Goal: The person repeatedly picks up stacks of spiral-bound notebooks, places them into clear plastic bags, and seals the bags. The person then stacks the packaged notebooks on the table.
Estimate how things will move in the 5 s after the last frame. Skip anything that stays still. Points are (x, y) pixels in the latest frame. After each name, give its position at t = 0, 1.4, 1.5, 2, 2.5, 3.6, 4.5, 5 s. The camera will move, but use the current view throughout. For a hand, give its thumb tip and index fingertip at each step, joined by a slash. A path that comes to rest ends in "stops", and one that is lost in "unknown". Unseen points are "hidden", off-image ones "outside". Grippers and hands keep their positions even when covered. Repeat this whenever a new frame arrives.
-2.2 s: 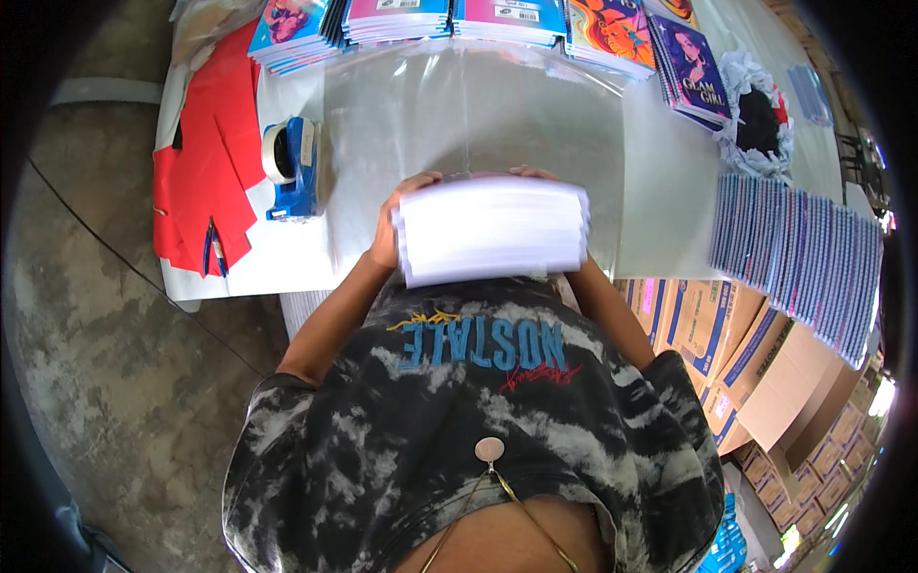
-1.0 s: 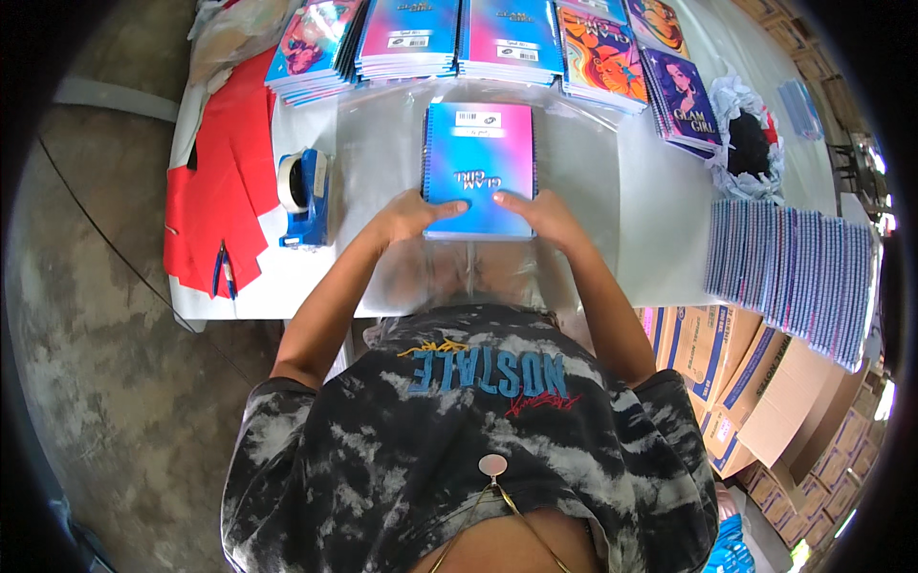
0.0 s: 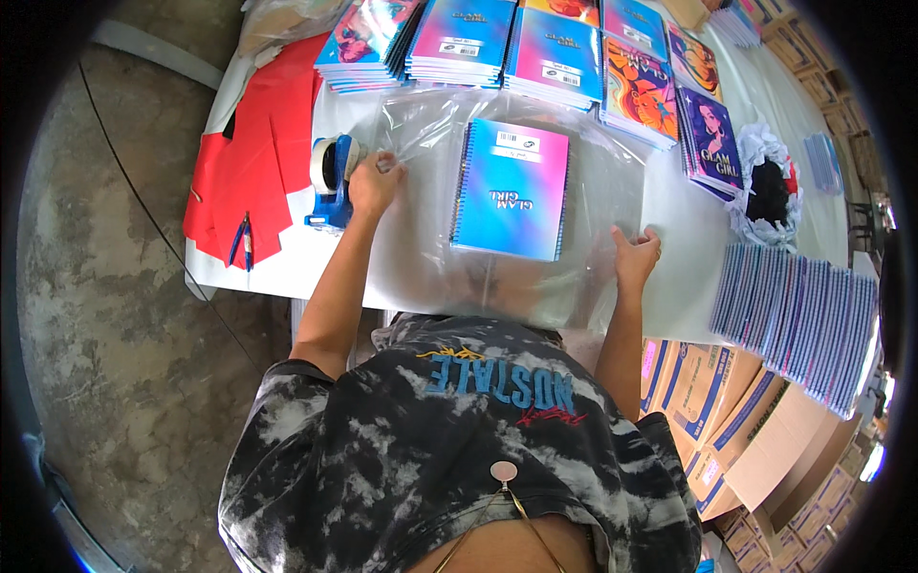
clear plastic wrapping sheet: (505, 208) (508, 213) (508, 214) (523, 219) (531, 192) (541, 188) (526, 195) (513, 204)
left hand: (402, 167)/(383, 156) (387, 157)/(382, 156) (393, 158)/(388, 155) (424, 194)/(420, 191) (516, 212)/(515, 202) (504, 52)/(490, 53) (501, 188)/(489, 145) (496, 294)/(506, 249)
right hand: (616, 229)/(645, 230) (636, 200)/(627, 196) (636, 198)/(626, 194) (620, 198)/(614, 198) (528, 197)/(527, 205) (497, 209)/(505, 208) (494, 201)/(498, 204) (504, 209)/(512, 219)

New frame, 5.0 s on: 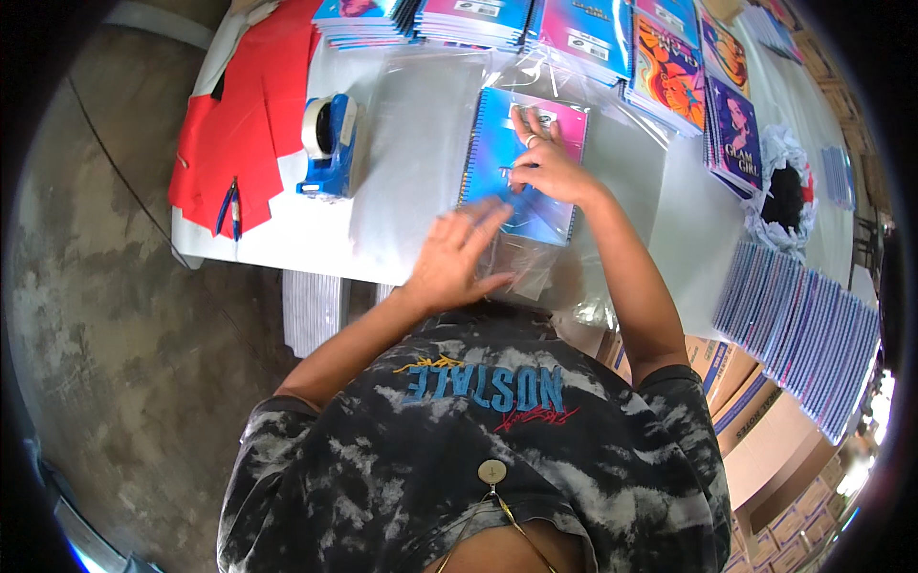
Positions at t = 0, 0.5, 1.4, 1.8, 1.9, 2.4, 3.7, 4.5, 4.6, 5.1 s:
stack of spiral notebooks with blue-pink cover: (525, 166) (525, 166) (525, 166) (525, 166) (525, 166) (525, 157) (528, 129) (531, 135) (524, 131) (523, 141)
clear plastic wrapping sheet: (524, 179) (520, 181) (518, 173) (518, 176) (519, 173) (526, 157) (529, 134) (533, 136) (526, 131) (522, 142)
left hand: (497, 269)/(510, 222) (459, 247)/(447, 222) (302, 206)/(306, 210) (508, 133)/(485, 134) (492, 141)/(457, 126) (478, 127)/(458, 84) (529, 165)/(514, 90) (531, 125)/(548, 101) (515, 157)/(544, 145) (310, 171)/(314, 177)
right hand: (511, 178)/(519, 190) (512, 177)/(522, 187) (523, 172)/(517, 89) (520, 174)/(518, 82) (521, 172)/(529, 80) (570, 159)/(612, 117) (524, 163)/(543, 119) (542, 153)/(551, 132) (550, 151)/(563, 133) (536, 162)/(535, 175)

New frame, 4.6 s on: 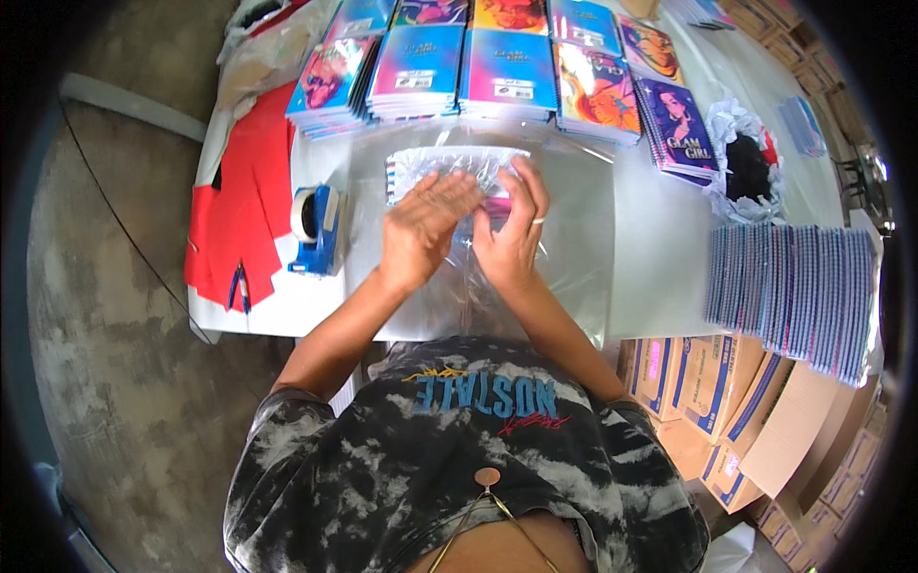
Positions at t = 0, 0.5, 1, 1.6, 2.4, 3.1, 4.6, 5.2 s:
stack of spiral notebooks with blue-pink cover: (459, 183) (463, 194) (465, 198) (452, 202) (468, 187) (437, 174) (450, 167) (447, 175)
clear plastic wrapping sheet: (459, 183) (464, 193) (466, 198) (461, 202) (468, 171) (436, 161) (449, 160) (447, 164)
left hand: (456, 208)/(476, 192) (302, 248)/(307, 253) (276, 237)/(289, 244) (497, 261)/(488, 282) (441, 144)/(398, 159) (417, 194)/(408, 171) (366, 245)/(365, 234) (294, 297)/(298, 301)
right hand: (485, 196)/(486, 177) (479, 208)/(479, 220) (484, 205)/(482, 218) (444, 204)/(433, 136) (514, 98)/(515, 118) (453, 154)/(444, 123) (473, 173)/(469, 172) (475, 169)/(474, 174)

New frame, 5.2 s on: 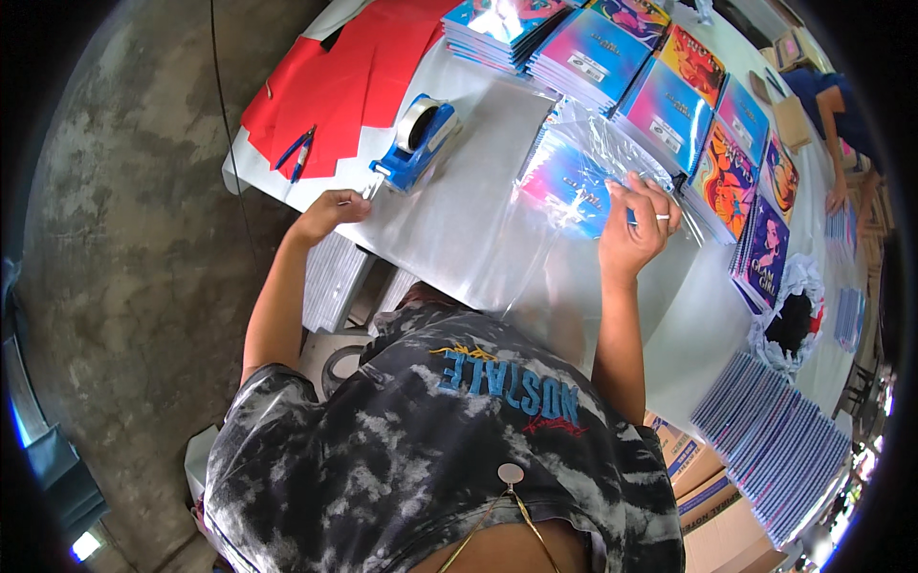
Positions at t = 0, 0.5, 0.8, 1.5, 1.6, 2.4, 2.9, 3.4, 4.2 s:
stack of spiral notebooks with blue-pink cover: (588, 175) (587, 171) (583, 178) hidden (827, 507) (816, 499) stops
clear plastic wrapping sheet: (594, 165) (589, 169) (585, 180) hidden (828, 512) hidden hidden hidden hidden
purple Glam Girl notebook: (766, 251) (766, 251) (766, 251) (766, 251) (766, 251) (746, 302) (732, 347) (621, 244) (605, 192)
orange Glam Girl notebook: (724, 179) (724, 179) (724, 179) (724, 179) (724, 179) (724, 179) (728, 172) (694, 68) (555, 204)
left hand: (355, 192)/(357, 198) (586, 188)/(563, 216) (525, 191)/(506, 177) unknown
right hand: (613, 186)/(613, 190) (602, 199)/(606, 180) (585, 189)/(610, 146) unknown

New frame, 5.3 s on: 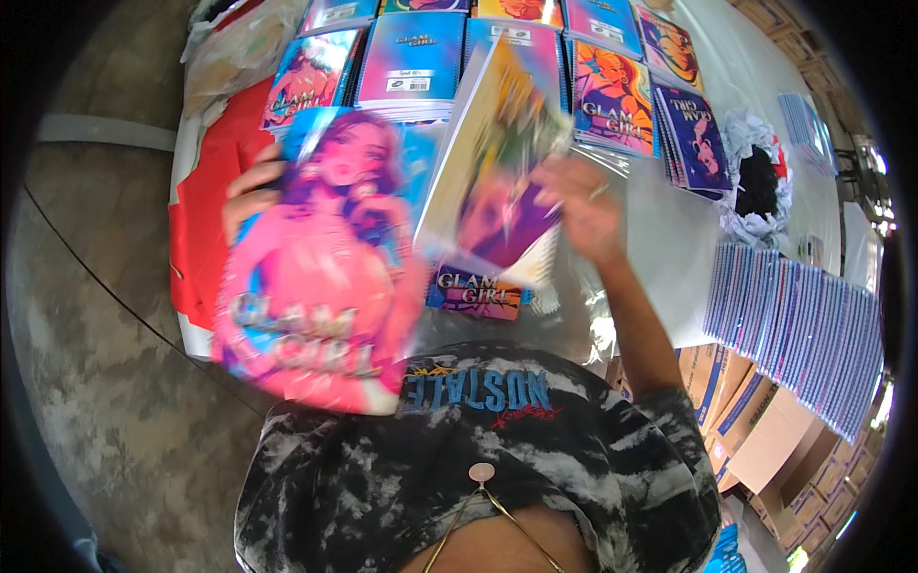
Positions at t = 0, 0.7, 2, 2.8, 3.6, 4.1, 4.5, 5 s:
blue notebook with pink girl cover: (330, 261) (482, 239) hidden hidden hidden hidden hidden hidden
blue-pink notebook with illustrated front: (495, 165) (529, 257) hidden hidden hidden hidden hidden hidden
notebook with purple-green girl cover: hidden (509, 65) (504, 230) stops
notebook with purple-yellow girl cover and blue back: outside outside outside outside (348, 213) (367, 186) (352, 201) (472, 253)
red-yellow Glam Girl notebook: outside outside outside (553, 22) (539, 24) (682, 52) (500, 331) (649, 194)
notebook with purple illustrated cover and blue back: (602, 16) (602, 16) (602, 16) (602, 16) (590, 9) (617, 33) (531, 264) (533, 243)
left hand: (341, 212)/(307, 181) (425, 107)/(432, 81) (371, 8)/outside outside (316, 251)/(321, 251) (304, 242)/(323, 241) (332, 235)/(335, 234) (425, 239)/(446, 219)
right hand: (557, 199)/(546, 193) (558, 100)/(550, 84) (505, 11)/(555, 0) (573, 32)/(597, 31) (574, 30)/(609, 35) (726, 39)/(735, 27) (579, 240)/(570, 226) (673, 202)/(678, 198)

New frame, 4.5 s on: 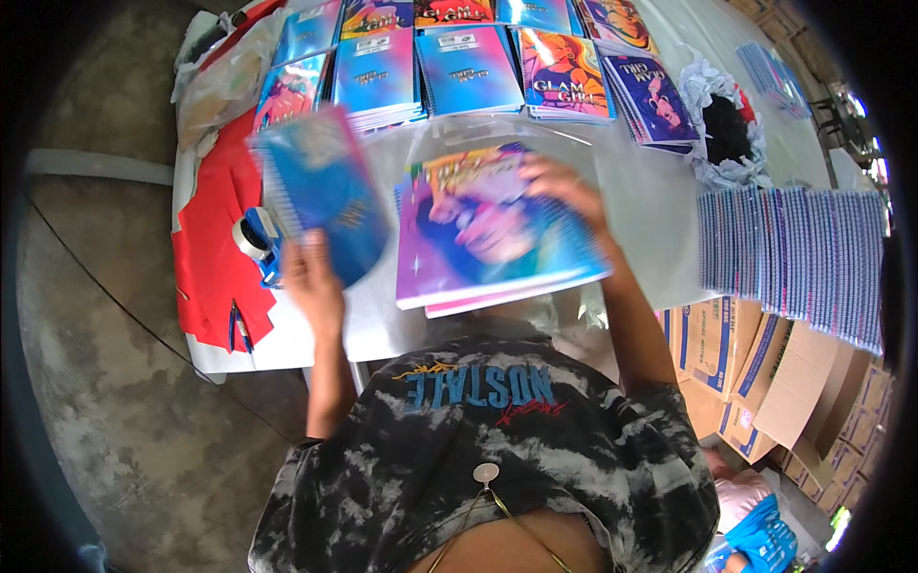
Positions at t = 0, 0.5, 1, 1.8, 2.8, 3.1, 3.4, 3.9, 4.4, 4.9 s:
notebook with purple-yellow girl cover and blue back: (323, 193) (449, 237) (462, 301) (462, 301) (462, 301) hidden hidden hidden hidden hidden
red-yellow Glam Girl notebook: (480, 301) (588, 134) (448, 219) (462, 223) (478, 227) (452, 235) (453, 230) (455, 228) (471, 291) hidden
notebook with purple illustrated cover and blue back: (495, 226) (501, 214) (505, 204) (402, 199) (408, 212) hidden hidden hidden hidden hidden
notebook with orange swirl cover and blue-pink back: (620, 23) (620, 23) (620, 23) (620, 23) (620, 23) (620, 23) (620, 23) outside (441, 223) (432, 249)
left hand: (315, 233)/(318, 234) (409, 237)/(424, 214) (427, 235)/(397, 212) (421, 234)/(413, 241) (419, 253)/(401, 244) (376, 237)/(378, 237) (438, 252)/(424, 217) (432, 246)/(418, 217) (421, 239)/(383, 221) (388, 253)/(355, 207)
right hand: (543, 202)/(529, 187) (613, 136)/(614, 128) (507, 232)/(509, 198) (513, 234)/(513, 216) (524, 232)/(521, 218) (514, 230)/(508, 229) (548, 126)/(548, 116) (619, 20)/(630, 17) (492, 222)/(512, 207) (458, 273)/(487, 212)

